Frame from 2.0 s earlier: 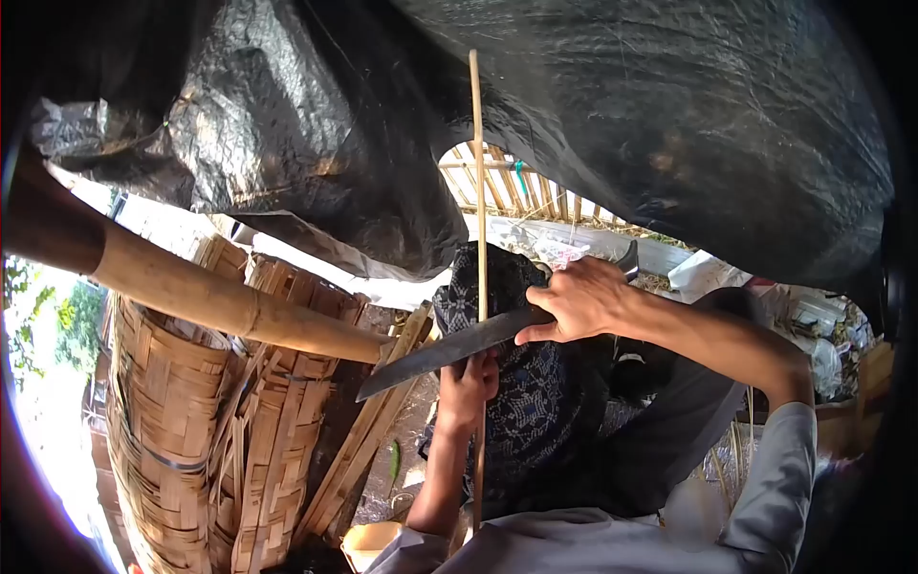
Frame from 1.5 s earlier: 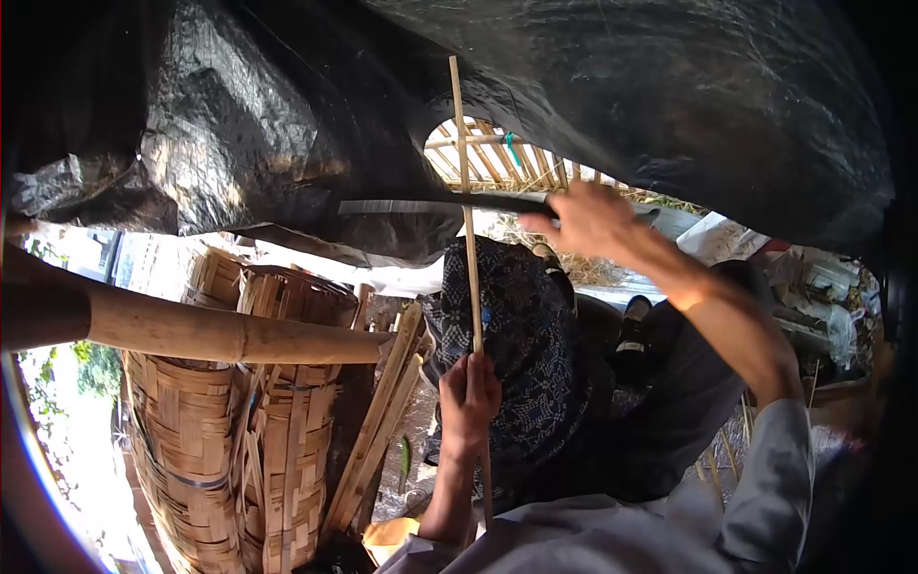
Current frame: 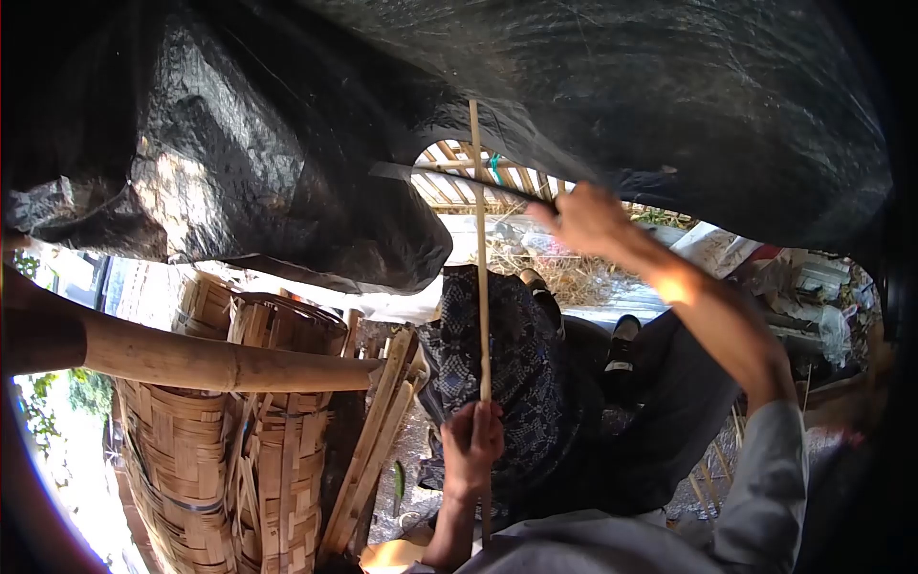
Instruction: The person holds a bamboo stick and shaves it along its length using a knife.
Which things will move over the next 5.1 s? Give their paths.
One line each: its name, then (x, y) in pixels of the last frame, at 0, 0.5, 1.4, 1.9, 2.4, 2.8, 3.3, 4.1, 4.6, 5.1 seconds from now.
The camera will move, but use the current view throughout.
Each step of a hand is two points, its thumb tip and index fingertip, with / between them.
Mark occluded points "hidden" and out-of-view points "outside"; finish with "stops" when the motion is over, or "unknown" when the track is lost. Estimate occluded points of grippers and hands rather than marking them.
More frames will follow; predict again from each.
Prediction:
thin bamboo stick: (483, 316) (460, 300) (465, 304) (471, 309) (462, 309) (461, 307) (468, 280) (465, 293) (468, 302) (469, 306)
long knife: (495, 188) (464, 351) (473, 389) (491, 188) (467, 344) (474, 333) (473, 190) (465, 345) (457, 339) (456, 343)
left hand: (482, 402)/(500, 414) (461, 384)/(474, 408) (477, 397)/(473, 420) (470, 400)/(474, 432) (460, 401)/(491, 412) (480, 395)/(478, 415) (482, 299)/(467, 296) (478, 350)/(486, 351) (476, 361)/(481, 352) (475, 350)/(481, 352)
right hand: (528, 217)/(575, 233) (513, 358)/(550, 318) (519, 388)/(543, 337) (546, 215)/(579, 223) (521, 355)/(542, 306) (529, 348)/(541, 293) (553, 237)/(576, 233) (517, 354)/(538, 313) (504, 342)/(546, 312) (498, 347)/(534, 307)

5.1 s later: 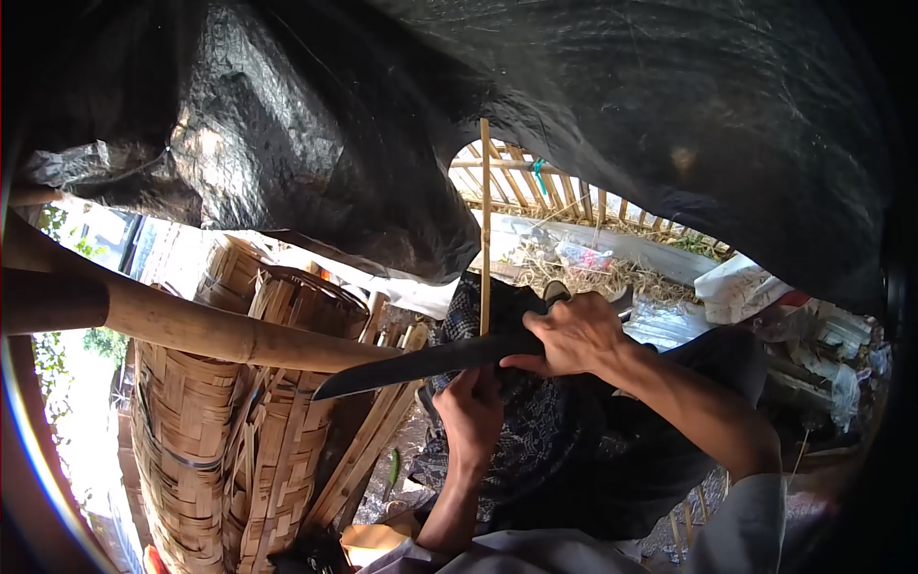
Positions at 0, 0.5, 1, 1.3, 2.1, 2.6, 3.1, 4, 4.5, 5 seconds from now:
thin bamboo stick: (485, 319) (477, 305) (469, 317) (469, 314) (461, 354) (468, 335) (471, 345) stops
long knife: (466, 353) (454, 364) (455, 290) (450, 356) (469, 310) (458, 382) (462, 302) (472, 266) (492, 268) (477, 269)
left hand: (483, 362)/(489, 365) (480, 380)/(482, 364) (467, 373)/(464, 359) (466, 367)/(466, 362) (456, 402)/(479, 403) (463, 392)/(486, 400) (460, 402)/(486, 413) (469, 404)/(490, 409) (466, 410)/(488, 416) (472, 416)/(486, 419)
right hand: (505, 364)/(549, 329) (507, 378)/(546, 337) (505, 316)/(555, 300) (499, 366)/(544, 332) (518, 336)/(557, 310) (500, 389)/(539, 349) (505, 324)/(547, 304) (523, 295)/(567, 291) (534, 300)/(579, 302) (530, 298)/(575, 300)

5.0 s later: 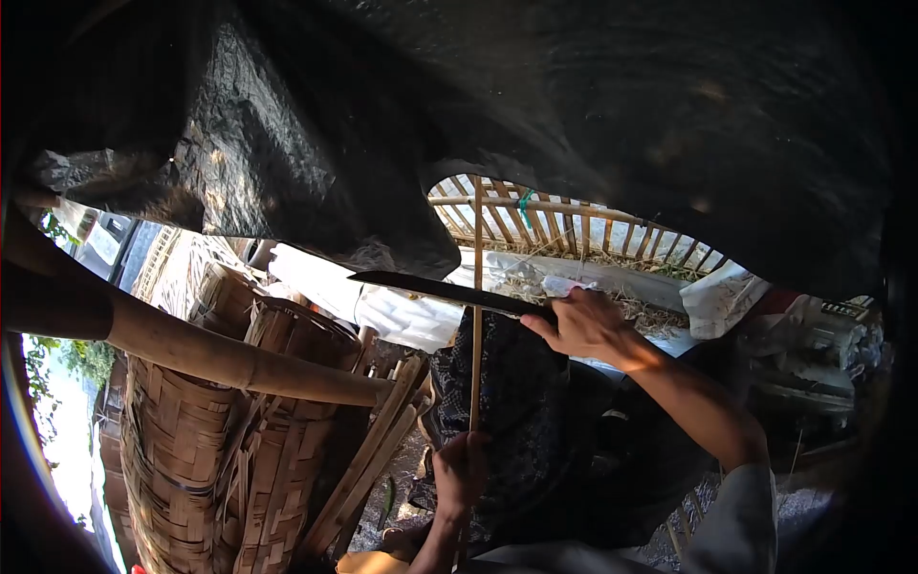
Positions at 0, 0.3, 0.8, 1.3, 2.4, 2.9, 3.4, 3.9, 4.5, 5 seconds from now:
thin bamboo stick: (476, 366) (480, 360) (474, 367) (412, 379) (329, 198) (345, 185) (406, 249) (456, 337) (468, 358) (485, 373)
long knife: (476, 297) (477, 383) (540, 319) (580, 348) (604, 355) (585, 339) (582, 273) (577, 173) (599, 191) (584, 295)
left hand: (474, 436)/(487, 439) (477, 441)/(485, 443) (469, 427)/(480, 430) (415, 434)/(441, 450) (330, 252)/(370, 258) (344, 246)/(384, 257) (406, 332)/(440, 340) (468, 416)/(466, 427) (477, 253)/(462, 254) (487, 292)/(483, 300)
right hand: (526, 322)/(567, 323) (529, 383)/(561, 347) (562, 329)/(594, 322) (620, 378)/(633, 354) (619, 379)/(629, 365) (594, 366)/(609, 347) (578, 305)/(597, 299) (595, 217)/(588, 250) (603, 216)/(600, 251) (562, 300)/(565, 304)

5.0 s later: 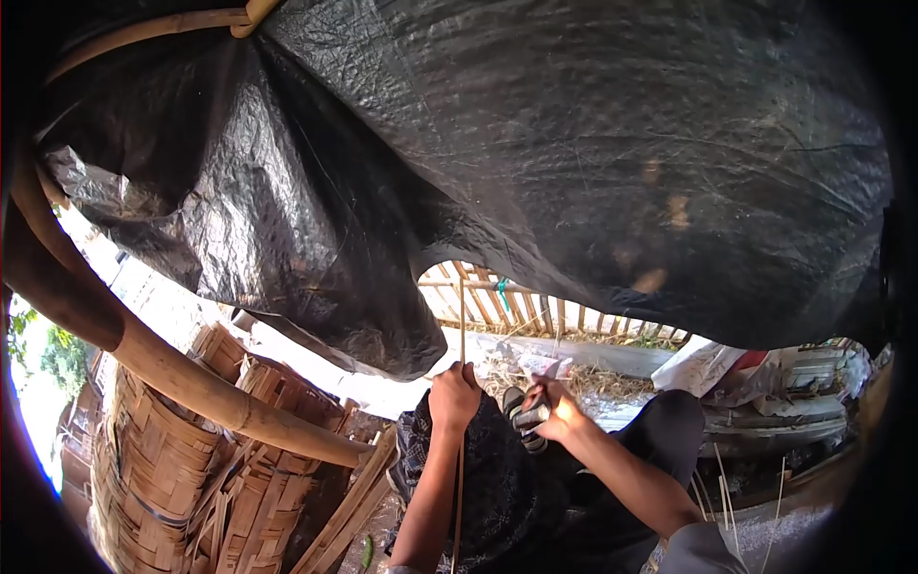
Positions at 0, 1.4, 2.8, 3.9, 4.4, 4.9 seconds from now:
thin bamboo stick: (462, 438) (463, 497) (467, 496) (422, 490) (422, 489) (450, 489)
long knife: (552, 370) (449, 464) (439, 482) (561, 352) (420, 396) (444, 434)
left hand: (465, 368)/(462, 375) (461, 481)/(465, 486) (471, 487)/(472, 483) (427, 495)/(428, 493) (427, 485)/(430, 482) (447, 485)/(461, 486)
right hand: (532, 376)/(535, 378) (503, 468)/(516, 448) (492, 484)/(513, 467) (577, 376)/(592, 394) (489, 455)/(508, 452) (501, 445)/(519, 431)

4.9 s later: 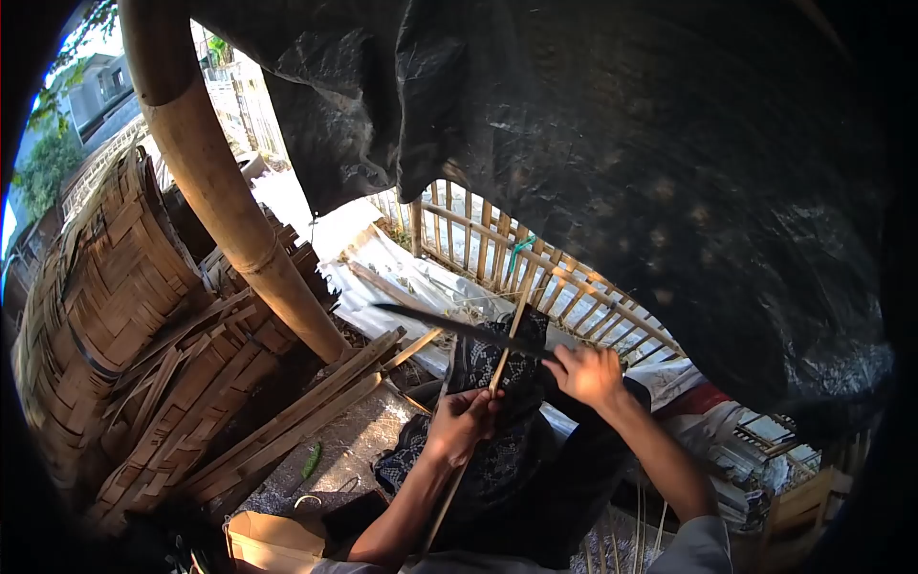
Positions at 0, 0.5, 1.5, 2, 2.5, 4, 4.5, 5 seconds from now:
thin bamboo stick: (491, 393) (507, 389) (499, 398) (503, 387) (515, 383) (501, 381) (498, 377) (499, 387)
long knife: (488, 337) (489, 368) (481, 366) (562, 324) (498, 333) (516, 339) (495, 343) (481, 367)
left hand: (490, 388)/(502, 393) (505, 385)/(518, 390) (505, 379)/(515, 385) (503, 380)/(513, 384) (516, 388)/(518, 386) (503, 387)/(505, 370) (498, 389)/(503, 364) (501, 389)/(508, 373)
right hand: (544, 363)/(563, 354) (549, 401)/(563, 393) (538, 386)/(555, 375) (581, 369)/(587, 383) (546, 376)/(558, 381) (567, 381)/(581, 382) (537, 371)/(555, 363) (536, 383)/(551, 366)

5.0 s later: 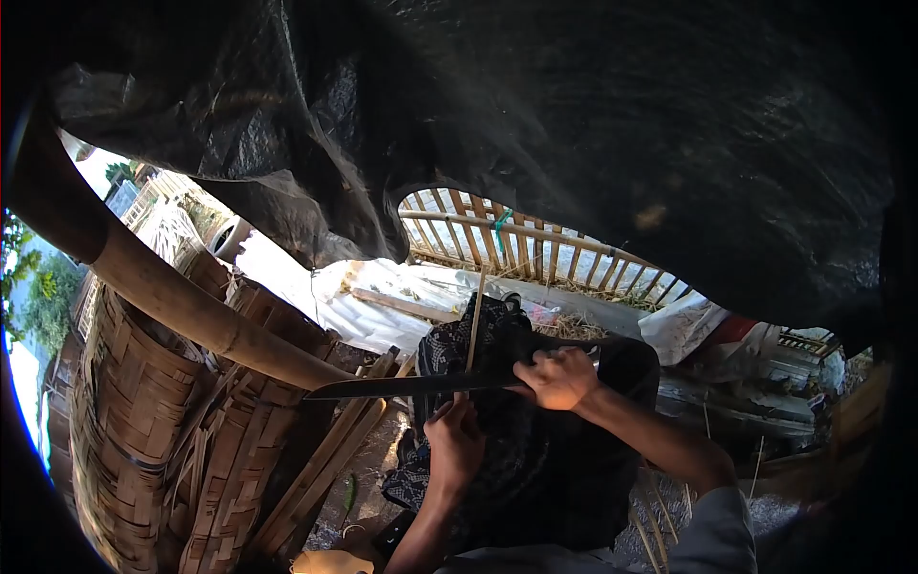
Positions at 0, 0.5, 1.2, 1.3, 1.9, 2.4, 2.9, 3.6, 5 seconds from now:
thin bamboo stick: (463, 402) (461, 397) (464, 389) (462, 388) (466, 392) (463, 394) (440, 420) (451, 437) (428, 379)
long knife: (448, 383) (486, 330) (485, 269) (460, 338) (544, 323) (591, 331) (597, 393) (563, 413) (580, 391)
left hand: (466, 404)/(469, 386) (462, 405)/(466, 390) (465, 402)/(465, 373) (462, 400)/(464, 371) (469, 403)/(459, 393) (464, 408)/(460, 398) (445, 418)/(446, 414) (422, 538)/(427, 549) (433, 353)/(441, 347)
right hand: (509, 386)/(524, 362) (522, 344)/(540, 334) (524, 309)/(544, 315) (517, 355)/(534, 343) (570, 364)/(572, 372) (610, 350)/(582, 375) (590, 429)/(540, 477) (587, 441)/(562, 472) (584, 429)/(572, 450)

